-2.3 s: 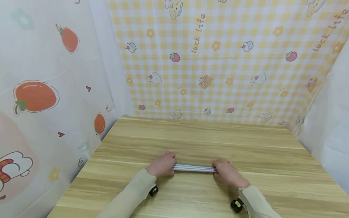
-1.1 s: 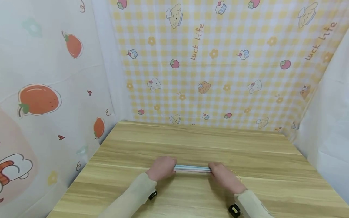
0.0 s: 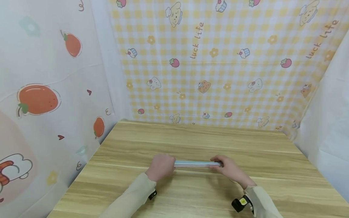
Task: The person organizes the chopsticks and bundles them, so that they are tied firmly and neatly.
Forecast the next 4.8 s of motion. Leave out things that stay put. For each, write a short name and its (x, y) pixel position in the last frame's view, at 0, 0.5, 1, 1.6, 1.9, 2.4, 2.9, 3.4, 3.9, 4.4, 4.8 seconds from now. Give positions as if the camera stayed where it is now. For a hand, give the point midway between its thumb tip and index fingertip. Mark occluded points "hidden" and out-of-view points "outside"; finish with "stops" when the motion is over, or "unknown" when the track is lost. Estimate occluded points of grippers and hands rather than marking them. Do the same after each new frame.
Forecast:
yellow rubber band: (235, 174) (235, 174) (235, 174) (235, 174) (235, 174) (231, 172) (229, 166) (226, 161) (220, 161) (219, 168) (214, 169)
right hand: (208, 164) (213, 153) (212, 153) (224, 157) (230, 172) (230, 181) (230, 172) (225, 162) (220, 165) (217, 174) (208, 175)

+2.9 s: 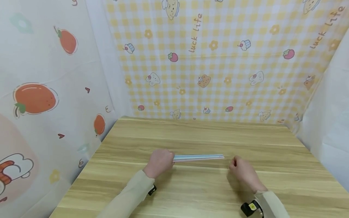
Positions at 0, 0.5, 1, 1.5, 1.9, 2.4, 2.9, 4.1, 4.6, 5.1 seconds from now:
bundle of pastel striped chopsticks: (193, 158) (194, 159) (194, 158) (194, 156) (191, 155) (190, 155) (195, 158) (193, 156) (189, 152) (190, 148)
yellow rubber band: (228, 162) (225, 157) (219, 158) (219, 165) (213, 165) (217, 161) (225, 160) (218, 162) (213, 161) (217, 159)
right hand: (231, 167) (225, 158) (220, 161) (218, 169) (208, 171) (217, 160) (225, 157) (218, 167) (209, 173) (219, 160)

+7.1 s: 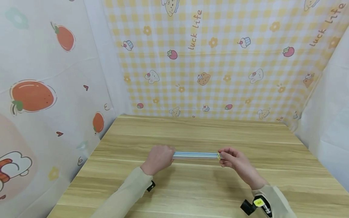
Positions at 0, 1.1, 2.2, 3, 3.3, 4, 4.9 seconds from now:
yellow rubber band: (219, 156) (216, 158) (213, 157) (211, 158) (211, 157) (209, 159) (207, 159)
right hand: (218, 154) (212, 159) (211, 159) (205, 158) (210, 161) (204, 160) (205, 162)

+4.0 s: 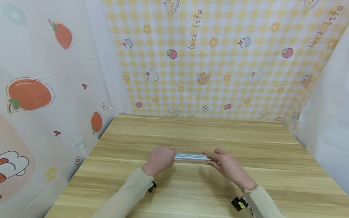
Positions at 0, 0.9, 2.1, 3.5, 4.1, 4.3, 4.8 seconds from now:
yellow rubber band: (208, 159) (207, 159) (203, 160) (201, 161) stops
right hand: (203, 159) (205, 162) (194, 161) (193, 161) (199, 162) (199, 163) (196, 161)

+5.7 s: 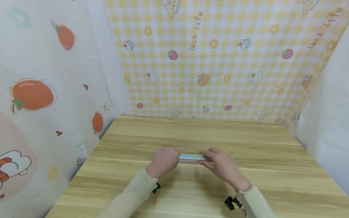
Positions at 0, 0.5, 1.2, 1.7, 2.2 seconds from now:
bundle of pastel striped chopsticks: (198, 158) (196, 158) (196, 160) (195, 162) (195, 166)
yellow rubber band: (197, 158) (195, 158) (196, 160) (195, 162) (195, 166)
left hand: (173, 160) (172, 160) (175, 163) (176, 166) (176, 167)
right hand: (198, 160) (209, 162) (213, 165) (212, 167) (211, 171)

